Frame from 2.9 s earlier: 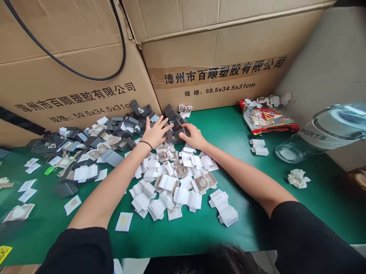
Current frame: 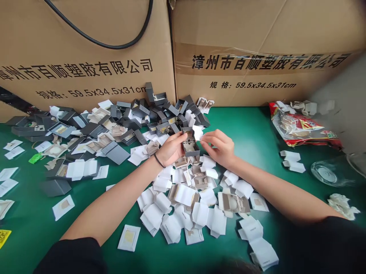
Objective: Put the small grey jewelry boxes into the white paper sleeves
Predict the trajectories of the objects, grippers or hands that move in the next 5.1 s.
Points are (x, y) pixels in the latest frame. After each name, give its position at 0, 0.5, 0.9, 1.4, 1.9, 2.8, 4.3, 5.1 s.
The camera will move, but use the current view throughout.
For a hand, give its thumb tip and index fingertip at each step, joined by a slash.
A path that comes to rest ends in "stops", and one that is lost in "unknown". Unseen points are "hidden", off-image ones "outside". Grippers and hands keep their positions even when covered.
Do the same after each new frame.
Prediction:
small grey jewelry box: (190, 145) (194, 143) (194, 142) (192, 141) (190, 142) (186, 141) (114, 129) (150, 149)
small white paper card: (198, 132) (193, 140) (192, 140) (190, 141) (189, 143) (186, 140) (116, 129) (152, 151)
left hand: (189, 135)/(191, 134) (193, 142)/(192, 139) (194, 145)/(194, 138) (194, 149)/(193, 135) (191, 151)/(193, 133) (193, 147)/(192, 132) (125, 139)/(129, 123) (155, 159)/(160, 142)
right hand: (204, 142)/(204, 142) (196, 147)/(193, 148) (198, 147)/(193, 148) (204, 147)/(193, 147) (203, 145)/(192, 140) (203, 139)/(201, 144) (133, 201)/(129, 187) (236, 165)/(233, 165)

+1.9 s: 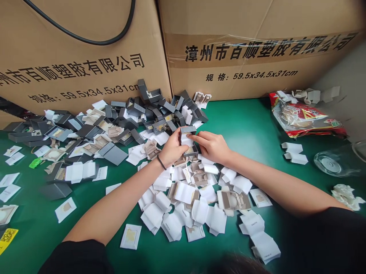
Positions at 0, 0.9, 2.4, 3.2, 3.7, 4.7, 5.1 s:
small grey jewelry box: (188, 139) (183, 138) (106, 130) (146, 148) (133, 221) (185, 149) (190, 147)
small white paper card: (186, 140) (183, 137) (108, 130) (148, 151) (161, 150) (186, 149) (188, 147)
small white paper card: hidden hidden hidden (234, 166) (262, 217) (234, 122) (205, 128)
left hand: (188, 148)/(190, 130) (190, 144)/(189, 129) (119, 140)/(121, 123) (151, 159)/(155, 140) (136, 231)/(148, 206) (190, 157)/(195, 140) (183, 144)/(190, 136)
right hand: (201, 141)/(189, 137) (201, 135)/(199, 140) (133, 201)/(129, 187) (233, 161)/(231, 160) (260, 220)/(260, 220) (234, 119)/(237, 122) (203, 128)/(206, 128)

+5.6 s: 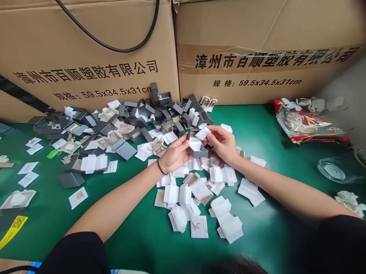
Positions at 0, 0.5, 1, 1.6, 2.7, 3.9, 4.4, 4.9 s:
small grey jewelry box: (197, 145) (199, 145) (201, 146) (201, 148) (189, 148) (185, 144) (188, 147) (187, 148)
small white paper card: (195, 145) (197, 145) (198, 147) (198, 150) (188, 150) hidden hidden hidden
small white paper card: (203, 133) (204, 134) (202, 138) (199, 140) (187, 145) hidden hidden hidden
folded white paper sleeve: hidden hidden hidden hidden (222, 133) (209, 119) (198, 133) (194, 139)
left hand: (190, 141)/(195, 134) (192, 142)/(198, 137) (193, 142)/(198, 137) (194, 143)/(198, 138) (187, 137)/(194, 133) (184, 140)/(183, 137) (187, 143)/(189, 134) (184, 143)/(187, 136)
right hand: (207, 135)/(205, 129) (209, 136)/(208, 130) (209, 140)/(206, 138) (207, 140)/(199, 138) (218, 137)/(218, 124) (215, 124)/(219, 112) (201, 141)/(202, 127) (198, 148)/(198, 135)

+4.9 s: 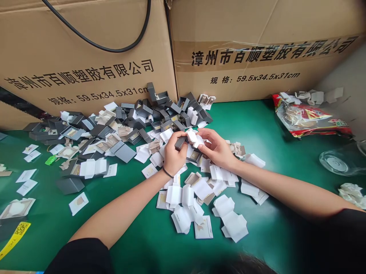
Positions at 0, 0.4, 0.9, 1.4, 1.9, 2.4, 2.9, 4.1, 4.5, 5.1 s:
folded white paper sleeve: (194, 139) (194, 140) (193, 146) (194, 146) (192, 149) (193, 148) (193, 149) (191, 147) (189, 147) (191, 150)
right hand: (199, 147)/(198, 134) (198, 152)/(199, 129) (197, 156)/(194, 138) (197, 154)/(194, 139) (195, 157)/(192, 150) (195, 156)/(192, 144) (194, 157)/(190, 146) (195, 158)/(192, 149) (195, 159)/(193, 152) (191, 156)/(189, 144)

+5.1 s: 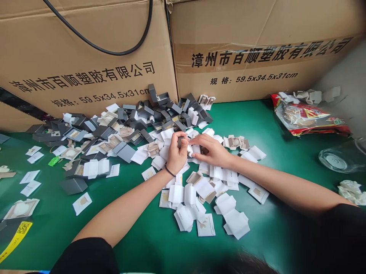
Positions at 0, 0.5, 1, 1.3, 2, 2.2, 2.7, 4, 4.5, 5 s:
small grey jewelry box: (185, 145) (186, 145) (187, 145) (187, 145) (187, 146) (188, 146) (187, 146) (188, 147) (190, 148) (192, 144)
folded white paper sleeve: (192, 149) (195, 149) hidden hidden hidden hidden (194, 141) (194, 137) (196, 138) (197, 146)
left hand: (185, 139)/(186, 137) (185, 139)/(187, 137) (188, 142)/(189, 138) (190, 143)/(191, 138) (190, 143)/(191, 139) (192, 144)/(192, 139) (188, 141)/(187, 133) (190, 143)/(190, 133) (191, 145)/(191, 134) (188, 148)/(185, 129)
right hand: (193, 155)/(190, 144) (195, 153)/(190, 148) (196, 156)/(191, 155) (197, 157)/(194, 156) (197, 160)/(195, 159) (198, 159)/(197, 161) (196, 158)/(194, 158) (198, 160)/(197, 160) (197, 163)/(198, 162) (196, 154)/(194, 138)

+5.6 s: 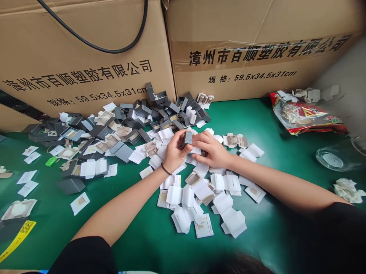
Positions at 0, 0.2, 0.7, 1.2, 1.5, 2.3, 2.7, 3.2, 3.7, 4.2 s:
right hand: (193, 156)/(191, 148) (194, 156)/(194, 148) (194, 155)/(195, 148) (193, 156)/(195, 153) (192, 157)/(194, 153) (193, 160)/(191, 155) (192, 158)/(191, 155) (193, 158)/(191, 154) (192, 155)/(196, 141) (192, 153)/(190, 144)

